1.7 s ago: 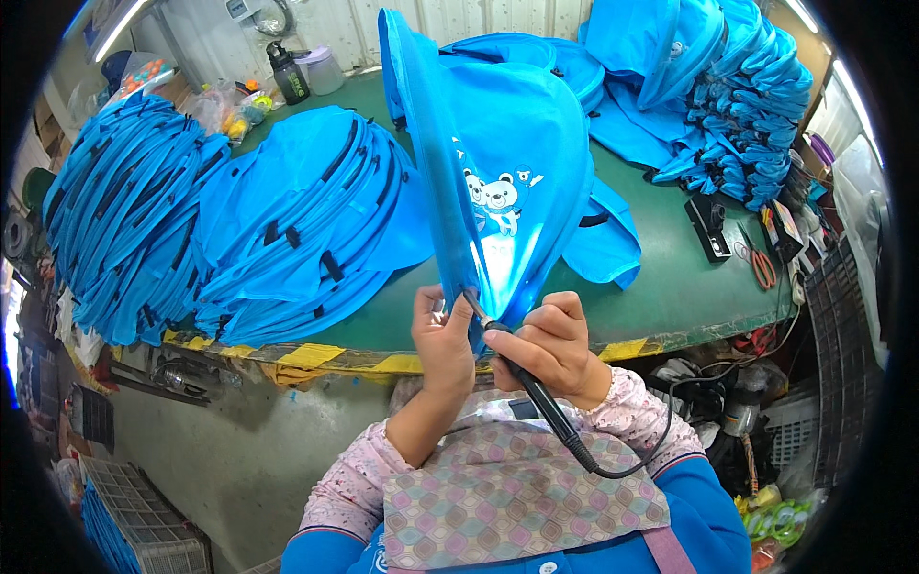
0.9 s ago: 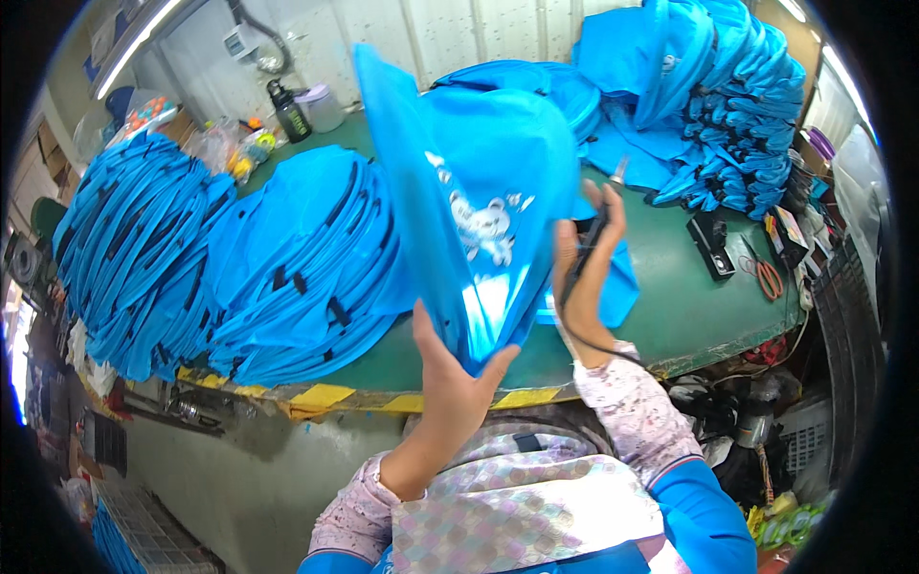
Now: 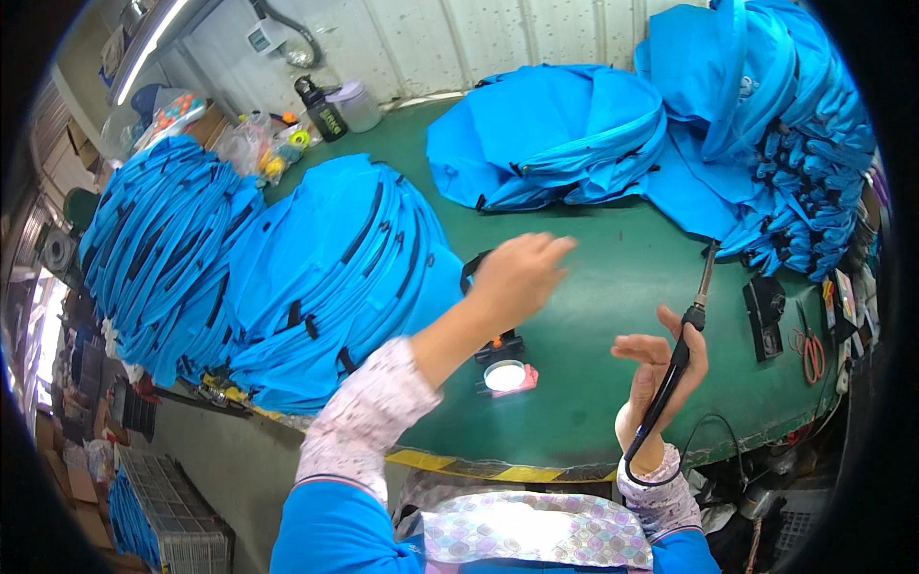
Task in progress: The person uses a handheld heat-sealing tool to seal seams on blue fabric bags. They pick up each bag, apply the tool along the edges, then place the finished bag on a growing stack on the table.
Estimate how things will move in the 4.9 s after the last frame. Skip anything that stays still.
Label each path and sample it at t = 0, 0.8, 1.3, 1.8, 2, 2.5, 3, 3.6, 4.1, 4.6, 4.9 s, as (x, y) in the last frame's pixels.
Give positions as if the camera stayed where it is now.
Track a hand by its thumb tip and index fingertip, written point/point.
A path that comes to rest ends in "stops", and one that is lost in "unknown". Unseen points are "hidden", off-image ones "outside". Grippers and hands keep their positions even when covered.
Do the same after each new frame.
black soldering iron: (684, 347) (632, 375) (525, 337) (578, 348) (583, 348) (555, 513) (569, 458) (516, 410) (539, 498) (548, 458) (647, 369)
blue fabric canopy bag: (323, 251) (256, 188) (377, 330) (412, 308) (432, 302) (451, 278) (462, 281) (469, 308) (478, 281) (489, 257) (463, 288)
left hand: (547, 267)/(557, 234) (147, 179)/(147, 174) (271, 286)/(258, 275) (499, 437)/(496, 421) (497, 425)/(498, 404) (500, 411)/(491, 373) (498, 415)/(493, 382) (490, 418)/(493, 382) (493, 399)/(481, 377) (495, 397)/(485, 380) (495, 427)/(490, 395)
right hand: (644, 369)/(687, 322) (579, 384)/(628, 348) (463, 344)/(519, 301) (509, 339)/(579, 304) (514, 342)/(578, 317) (538, 484)/(535, 483) (529, 460)/(525, 455) (494, 408)/(484, 411) (508, 468)/(506, 464) (511, 440)/(510, 434) (614, 362)/(639, 343)

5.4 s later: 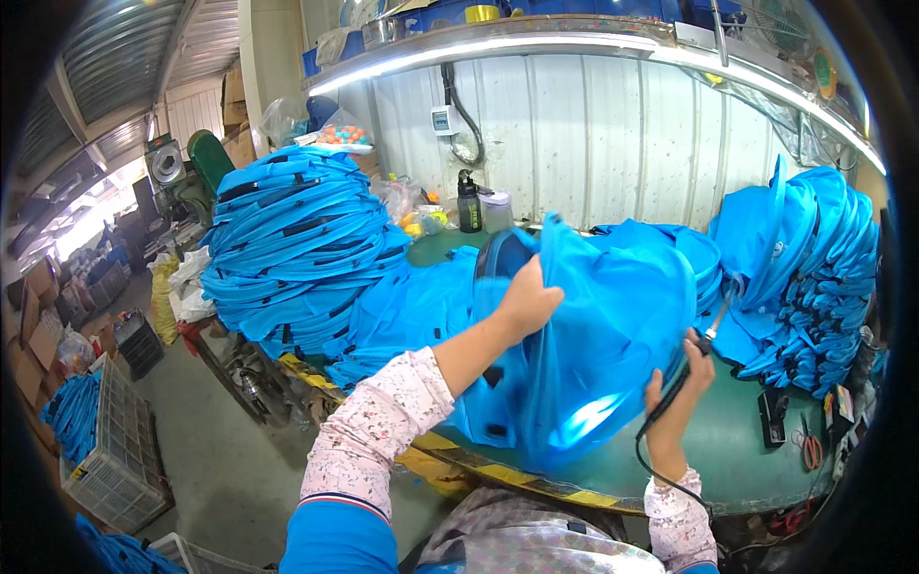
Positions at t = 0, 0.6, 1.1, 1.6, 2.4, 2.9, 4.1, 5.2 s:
black soldering iron: (686, 369) (687, 390) (663, 414) (684, 417) (611, 500) (656, 429) (603, 486) (694, 341)
blue fabric canopy bag: (589, 337) (595, 353) (609, 335) (611, 336) (609, 351) (610, 348) (639, 353) (635, 317)
left hand: (560, 288)/(559, 257) (560, 286)/(555, 284) (568, 434)/(571, 432) (599, 437)/(599, 422) (584, 429)/(579, 413) (579, 431)/(573, 415) (583, 430)/(572, 424) (592, 428)/(582, 390)
right hand: (667, 368)/(692, 345) (650, 392)/(677, 380) (634, 401)/(661, 391) (654, 414)/(679, 393) (594, 476)/(603, 461) (618, 432)/(642, 412) (589, 474)/(594, 454) (647, 355)/(696, 315)

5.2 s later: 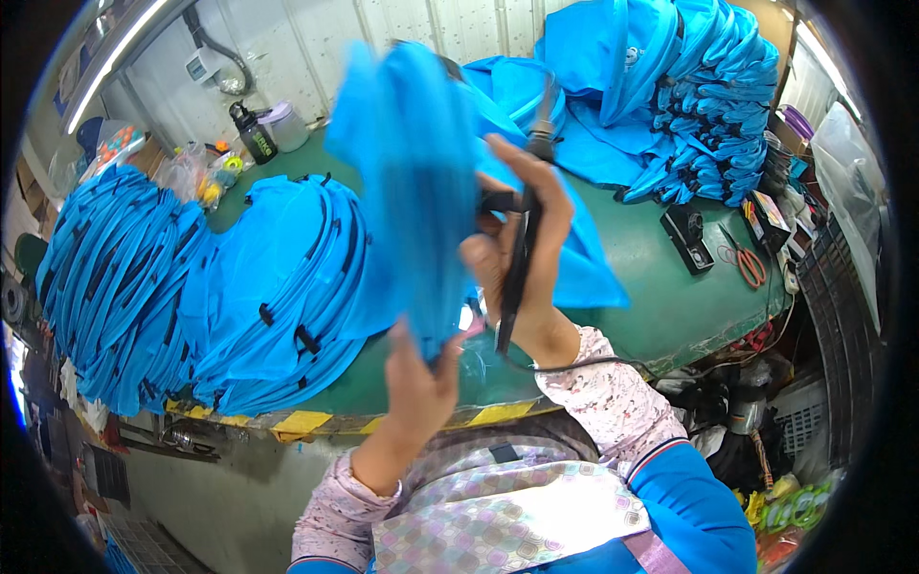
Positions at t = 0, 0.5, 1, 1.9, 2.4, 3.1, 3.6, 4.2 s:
black soldering iron: (528, 201) (626, 237) (599, 264) (526, 294) (350, 291) (531, 175) (511, 242) (556, 398)
blue fabric canopy bag: (424, 194) (432, 24) (420, 92) stops
blue fabric canopy bag: (280, 265) (280, 265) (280, 265) (178, 232) (288, 265) (299, 198) (378, 240) (383, 238)
left hand: (450, 344)/(411, 306) (383, 97)/(376, 64) (408, 256)/(415, 231) (95, 234)/(121, 212) (281, 321)/(289, 304) (384, 357)/(335, 306) (442, 367)/(438, 340) (460, 355)/(453, 319)
right hand: (454, 251)/(517, 159) (595, 249)/(622, 215) (581, 284)/(589, 249) (499, 309)/(498, 273) (325, 326)/(310, 284) (423, 180)/(532, 96) (460, 248)/(500, 204) (526, 396)/(531, 368)

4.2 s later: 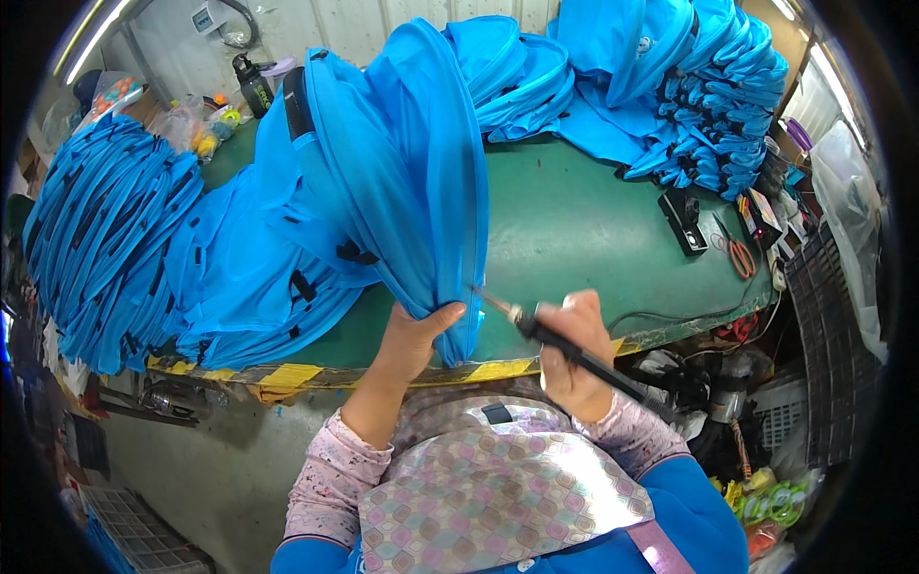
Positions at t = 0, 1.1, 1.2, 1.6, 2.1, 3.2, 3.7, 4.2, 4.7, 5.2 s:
black soldering iron: (563, 346) (497, 248) (515, 246) (468, 264) (497, 268) (571, 194) (607, 200) (544, 193) (508, 208) (520, 383)
blue fabric canopy bag: (388, 187) (397, 188) (396, 196) (401, 197) (402, 194) (397, 187) (390, 190) (338, 215) (404, 188) (429, 183)
left hand: (462, 304)/(454, 271) (432, 314)/(416, 282) (423, 320)/(409, 287) (437, 314)/(439, 292) (451, 301)/(438, 282) (437, 377)/(426, 353) (272, 110)/(272, 85) (179, 51)/(188, 21) (427, 294)/(422, 271) (450, 291)/(440, 272)
right hand: (533, 344)/(540, 313) (475, 259)/(470, 235) (496, 253)/(493, 225) (447, 283)/(441, 254) (472, 274)/(475, 248) (537, 194)/(564, 161) (546, 195)/(604, 160) (472, 201)/(536, 168) (458, 218)/(492, 184) (497, 361)/(489, 347)

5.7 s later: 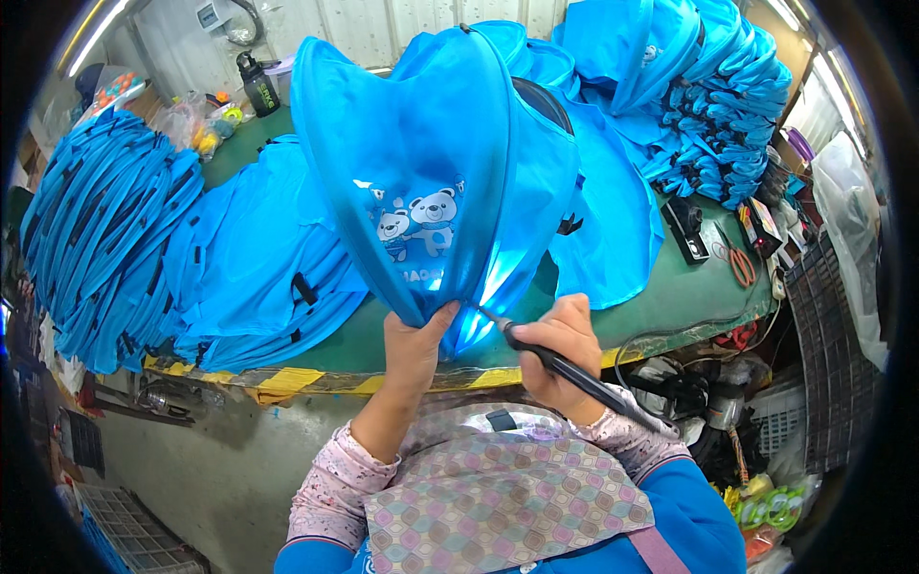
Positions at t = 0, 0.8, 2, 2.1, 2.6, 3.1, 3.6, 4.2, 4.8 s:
black soldering iron: (553, 360) (500, 390) (577, 159) (624, 142) (632, 215) (604, 250) (578, 282) (525, 190) (462, 191)
blue fabric canopy bag: (452, 179) (456, 191) (499, 99) (582, 7) outside (532, 69) stops
blue fabric canopy bag: (251, 244) (251, 244) (251, 244) (251, 244) (251, 244) (251, 244) (251, 244) (162, 179) (298, 250)
left hand: (454, 300)/(449, 290) (448, 306)/(436, 312) (488, 319)/(440, 273) (450, 275)/(410, 235) (472, 64)/(476, 31) (344, 248)/(328, 211) (298, 266)/(277, 271) (117, 234)/(132, 208) (232, 360)/(223, 368)
right hand: (510, 351)/(515, 328) (472, 375)/(468, 353) (479, 203)/(569, 110) (525, 207)/(607, 99) (601, 216)/(630, 193) (577, 264)/(594, 233) (539, 294)/(558, 256) (463, 221)/(523, 153) (416, 194)/(473, 151)

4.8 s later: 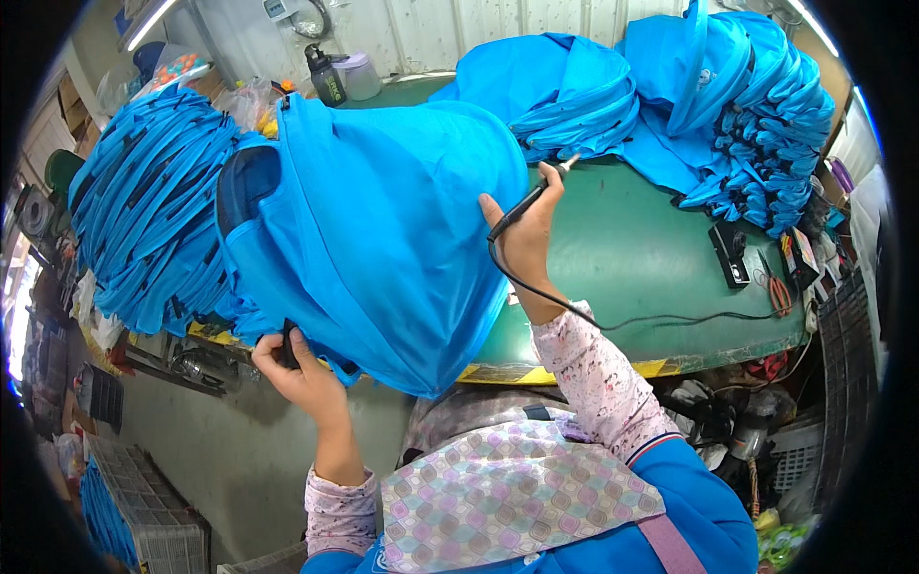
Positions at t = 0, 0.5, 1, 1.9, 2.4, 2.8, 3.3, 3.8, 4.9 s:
black soldering iron: (528, 198) (603, 181) (599, 199) (587, 362) (577, 259) (541, 278) (605, 343) (573, 355) (696, 253)
blue fabric canopy bag: (373, 237) (385, 225) (460, 201) (453, 200) (459, 202) (471, 208) (460, 205) (469, 206) (426, 185)
left hand: (292, 334)/(281, 340) (435, 363)/(420, 343) (513, 320)/(505, 298) (522, 309)/(506, 271) (500, 317)/(485, 303) (512, 327)/(500, 294) (506, 315)/(488, 292) (508, 313)/(487, 294) (310, 99)/(338, 39)
right hand: (486, 196)/(540, 162) (547, 162)/(613, 129) (553, 197)/(593, 164) (558, 344)/(564, 328) (545, 261)/(566, 230) (505, 299)/(524, 264) (564, 332)/(573, 305) (534, 338)/(538, 322) (626, 233)/(686, 211)

